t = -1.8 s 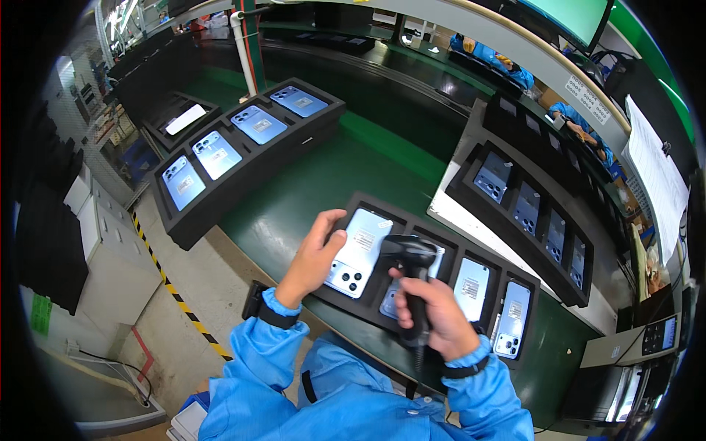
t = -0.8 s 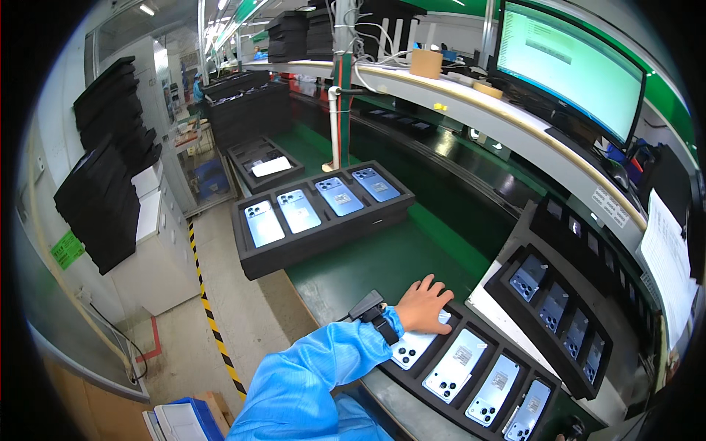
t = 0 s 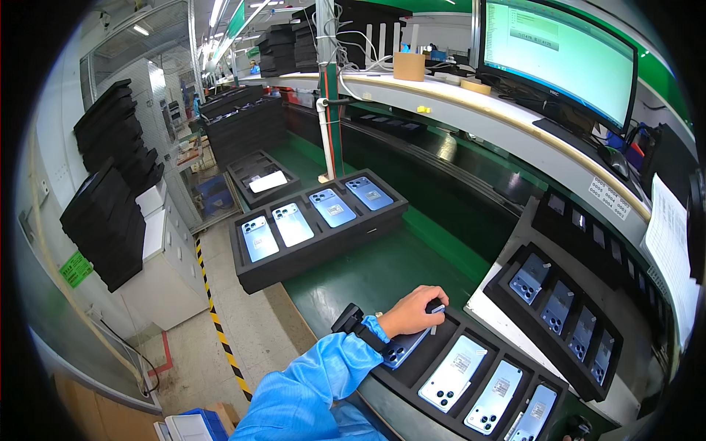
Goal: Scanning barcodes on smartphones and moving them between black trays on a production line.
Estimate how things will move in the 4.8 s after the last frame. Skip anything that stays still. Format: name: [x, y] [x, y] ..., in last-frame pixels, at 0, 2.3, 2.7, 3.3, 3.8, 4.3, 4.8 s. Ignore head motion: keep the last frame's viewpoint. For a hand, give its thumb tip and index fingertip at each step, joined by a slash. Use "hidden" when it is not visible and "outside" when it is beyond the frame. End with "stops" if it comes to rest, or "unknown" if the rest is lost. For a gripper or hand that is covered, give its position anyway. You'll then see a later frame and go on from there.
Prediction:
light blue smartphone: [413, 335] [405, 337] [406, 338] [412, 335] [416, 349] [409, 341] [412, 335]
left hand: [440, 317]/[444, 302] [435, 315]/[435, 307] [435, 315]/[436, 306] [436, 312]/[442, 294] [442, 330]/[449, 298] [389, 343]/[386, 311] [386, 325]/[385, 304]

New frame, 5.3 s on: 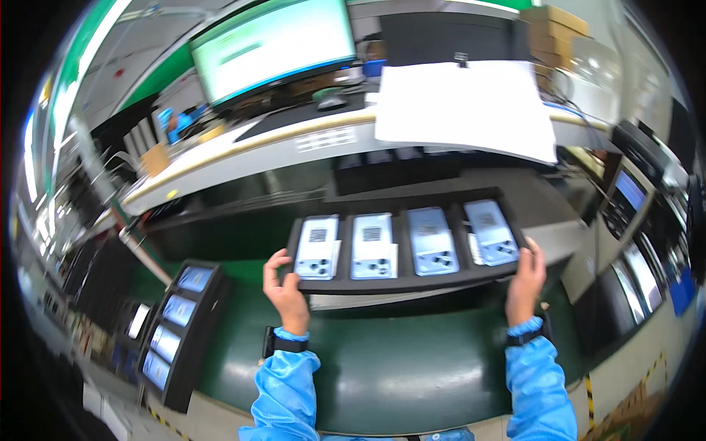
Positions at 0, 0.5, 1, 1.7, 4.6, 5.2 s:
black foam tray of four phones: [402, 243] [422, 246] [420, 234] [423, 222] [419, 180] [419, 178]
black foam tray stack with phones: [412, 244] [412, 244] [418, 269] [431, 255] [421, 204] [420, 204]
thick black foam tray stack with phones: [180, 329] [180, 329] [180, 329] [180, 329] [180, 329] [194, 320]
light blue smartphone: [318, 247] [346, 245] [349, 234] [356, 224] hidden hidden
light blue smartphone: [164, 343] [164, 343] [164, 343] [164, 343] [164, 343] [175, 334]
light blue smartphone: [179, 310] [179, 310] [179, 310] [179, 310] [179, 310] [191, 300]
white printed label: [335, 258] [361, 255] [361, 244] hidden hidden hidden
left hand: [296, 277]/[291, 258] [318, 266]/[313, 257] [310, 246]/[315, 248] [331, 242]/[327, 252] [302, 323]/[303, 321] [163, 385]/[167, 384]
right hand: [527, 249]/[523, 244] [520, 259]/[534, 254] [517, 245]/[526, 246] [521, 231]/[518, 235] [412, 228]/[412, 223] [376, 355]/[370, 352]

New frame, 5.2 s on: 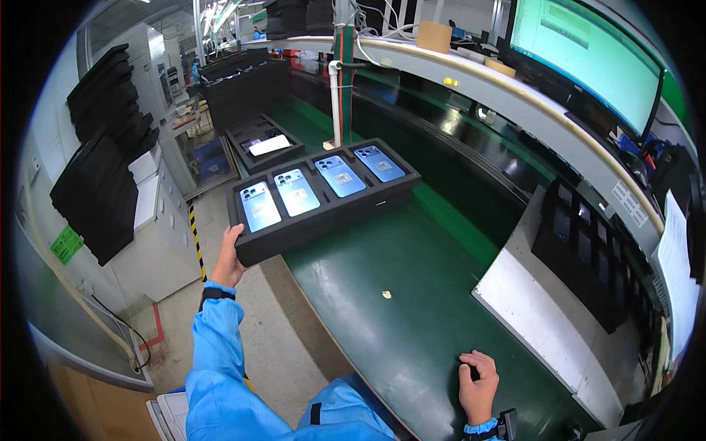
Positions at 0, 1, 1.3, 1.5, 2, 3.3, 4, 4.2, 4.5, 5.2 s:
black handheld barcode scanner: [574, 432] [574, 432] [574, 432] [574, 432] [574, 432] [574, 432] [574, 432] [574, 432] outside [563, 420]
black foam tray of four phones: [579, 251] [579, 251] [579, 251] [579, 251] [582, 260] [592, 260] stops
black foam tray stack with phones: [565, 268] [565, 268] [565, 268] [565, 268] [564, 279] [577, 280] stops
thick black foam tray stack with phones: [322, 193] [331, 242] [348, 255] [381, 311] [395, 348] [426, 357] [480, 344] [478, 353] stops
light blue smartphone: [259, 206] [330, 286] [362, 303] [407, 374] [437, 424] [482, 428] [554, 395] [550, 397] [550, 397] [528, 403]
light blue smartphone: [296, 191] [326, 240] [349, 254] [384, 319] [403, 376] [447, 386] [513, 367] [508, 373] stops
light blue smartphone: [339, 175] [329, 201] [344, 212] [371, 266] [371, 315] [408, 325] [464, 329] [451, 342] stops
left hand: [240, 226]/[241, 225] [276, 267]/[294, 250] [296, 293]/[306, 264] [325, 377]/[331, 345] [316, 278]/[311, 256] [326, 250]/[335, 249] [365, 253]/[367, 262] [444, 248]/[446, 248] [548, 356]/[555, 352] [547, 380]/[559, 375]
right hand: [465, 367]/[463, 360] [406, 347]/[427, 315] [406, 315]/[411, 295] [466, 368]/[456, 354] [585, 288]/[596, 277] outside [578, 384]/[561, 377] [565, 410]/[583, 405] outside [543, 433]/[583, 406]

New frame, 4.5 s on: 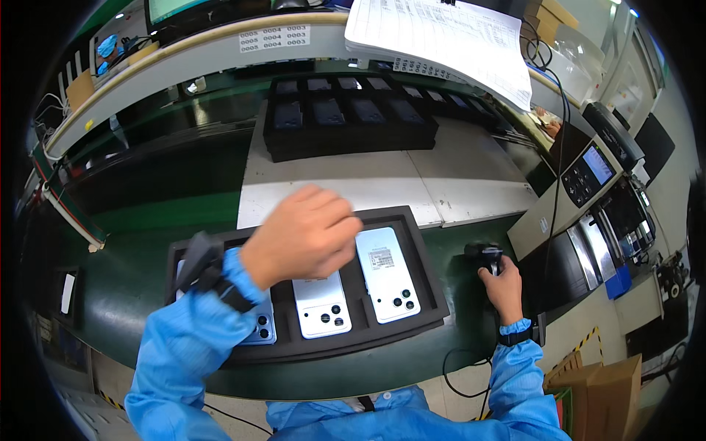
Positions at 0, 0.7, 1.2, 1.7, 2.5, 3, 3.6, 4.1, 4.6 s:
black handheld barcode scanner: [489, 265] [435, 269] [463, 259] [471, 257] [462, 257] [464, 256] [462, 256] [464, 267] [464, 267]
white printed label: hidden hidden hidden hidden hidden hidden hidden [598, 229] [537, 249]
left hand: [337, 240]/[336, 233] [382, 248]/[392, 231] [388, 258]/[397, 231] [406, 256]/[400, 233] [379, 235]/[383, 222] [376, 216]/[387, 218] [369, 214]/[367, 212] [368, 208]/[369, 212] [378, 227]/[375, 220]
right hand: [481, 270]/[497, 251] [438, 290]/[453, 232] [459, 268]/[475, 234] [469, 262]/[478, 229] [460, 262]/[474, 232] [462, 262]/[475, 232] [461, 257]/[487, 231] [585, 214]/[575, 214] [524, 260]/[513, 263]

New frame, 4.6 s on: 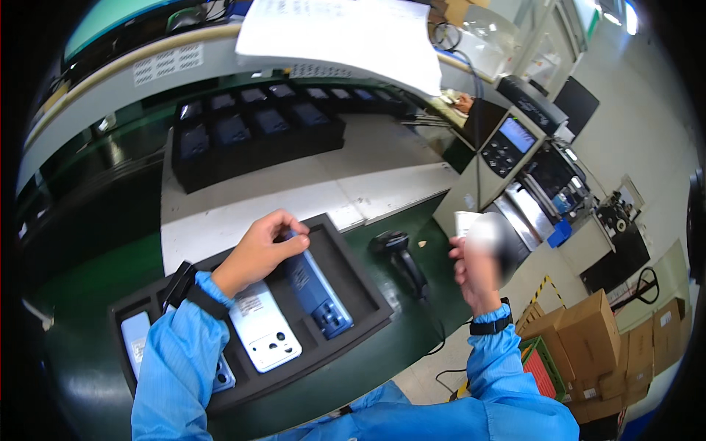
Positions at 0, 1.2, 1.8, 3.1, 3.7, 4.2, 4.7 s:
black handheld barcode scanner: [402, 258] [408, 248] [335, 302] [385, 251] [384, 253] [379, 255] [384, 251]
light blue smartphone: [263, 323] [259, 319] [258, 320] [246, 321] [248, 319] [249, 319] [261, 317]
white printed label: [472, 226] [356, 292] stops
left hand: [305, 242]/[300, 235] [258, 276]/[253, 253] [258, 285]/[259, 260] [255, 265]/[243, 253] [254, 264]/[242, 251] [253, 263]/[242, 252] [258, 256]/[242, 247]
right hand: [461, 238]/[451, 244] [399, 252]/[384, 241] [350, 309]/[336, 294] [391, 252]/[394, 254] [392, 253]/[395, 254] [390, 253]/[395, 253] [399, 245]/[402, 235]

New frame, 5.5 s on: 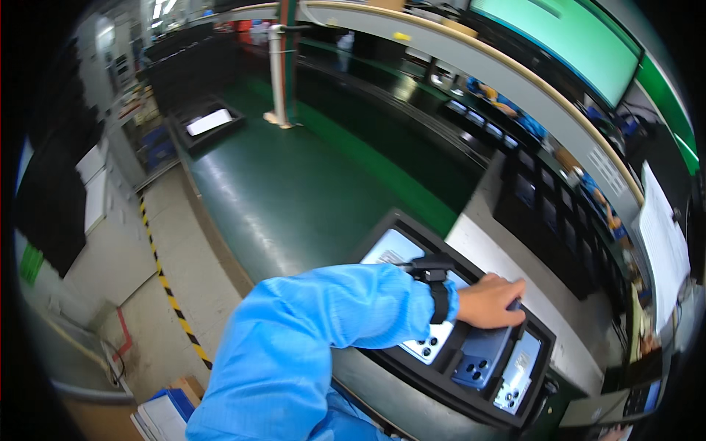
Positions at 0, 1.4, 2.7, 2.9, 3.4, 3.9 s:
black handheld barcode scanner: [546, 397] [568, 386] [539, 401] [537, 392] stops
light blue smartphone: [432, 329] [433, 318] [442, 307] [437, 306] stops
left hand: [517, 317]/[511, 300] [479, 296]/[477, 286] [468, 279]/[463, 267] [459, 275]/[459, 264] stops

